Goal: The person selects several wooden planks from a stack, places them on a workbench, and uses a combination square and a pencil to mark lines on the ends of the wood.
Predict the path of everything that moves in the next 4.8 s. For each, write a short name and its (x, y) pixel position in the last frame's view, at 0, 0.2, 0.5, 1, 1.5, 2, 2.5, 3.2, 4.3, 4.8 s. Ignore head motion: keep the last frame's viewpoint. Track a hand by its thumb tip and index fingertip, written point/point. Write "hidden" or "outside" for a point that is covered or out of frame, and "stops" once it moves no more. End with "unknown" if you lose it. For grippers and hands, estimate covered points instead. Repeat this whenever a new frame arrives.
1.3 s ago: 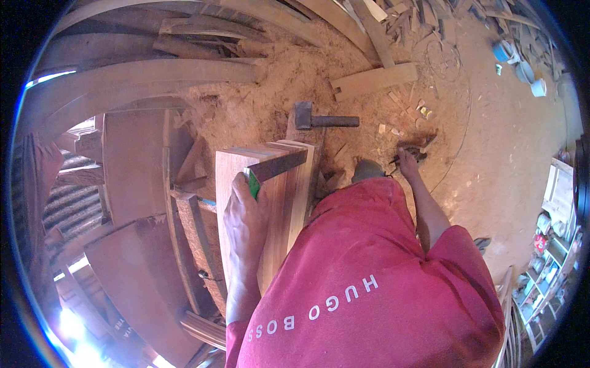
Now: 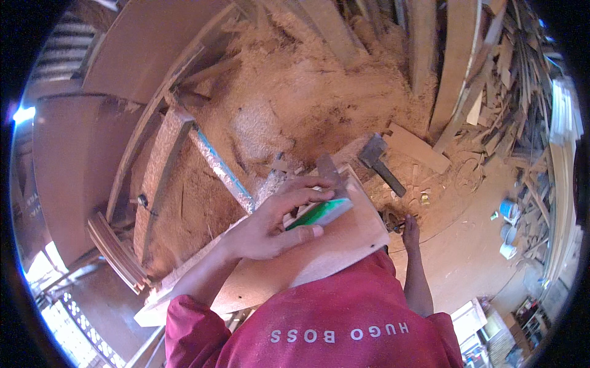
try square with green handle: (334, 191) (337, 197) (340, 196) (346, 199) (341, 195) (285, 206) (352, 258) (350, 217) (354, 205) (356, 207)
black pen: (410, 221) (414, 219) hidden hidden hidden (420, 207) (409, 261) (409, 259) (402, 192) (400, 190)
left hand: (320, 234)/(329, 197) (310, 248)/(333, 195) (306, 259)/(338, 197) (310, 267)/(343, 194) (306, 257)/(338, 194) (300, 257)/(288, 230) (352, 294)/(353, 281) (318, 192)/(294, 162) (327, 191)/(302, 163) (328, 193)/(305, 167)
right hand: (407, 216)/(404, 215) (413, 216)/(407, 218) (414, 214)/(408, 216) (410, 215)/(406, 216) (408, 211)/(405, 211) (416, 207)/(416, 205) (388, 283)/(377, 265) (403, 264)/(401, 250) (381, 195)/(385, 184) (377, 193)/(380, 181)

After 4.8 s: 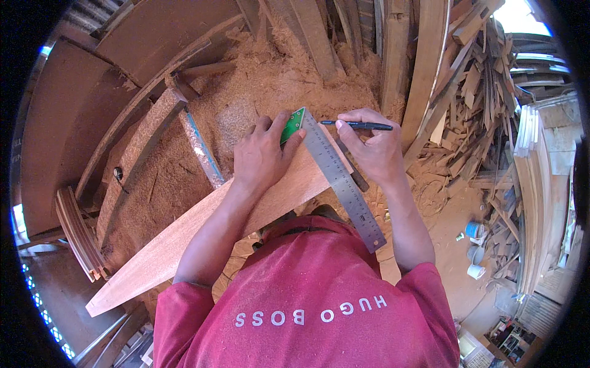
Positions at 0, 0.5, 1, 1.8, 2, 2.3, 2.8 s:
try square with green handle: (323, 152) (322, 152) (323, 151) (322, 151) (318, 144) (186, 160) (113, 265)
black pen: (358, 125) (355, 125) (381, 165) (400, 206) (437, 203) (443, 204) hidden
left hand: (301, 134)/(285, 115) (301, 134)/(284, 114) (300, 134)/(283, 115) (301, 136)/(284, 115) (294, 132)/(277, 109) (138, 163)/(128, 153) (102, 281)/(103, 280)
right hand: (340, 124)/(342, 120) (338, 126)/(341, 119) (365, 166)/(369, 167) (385, 200)/(388, 198) (424, 193)/(417, 189) (428, 193)/(423, 185) (367, 192)/(369, 192)

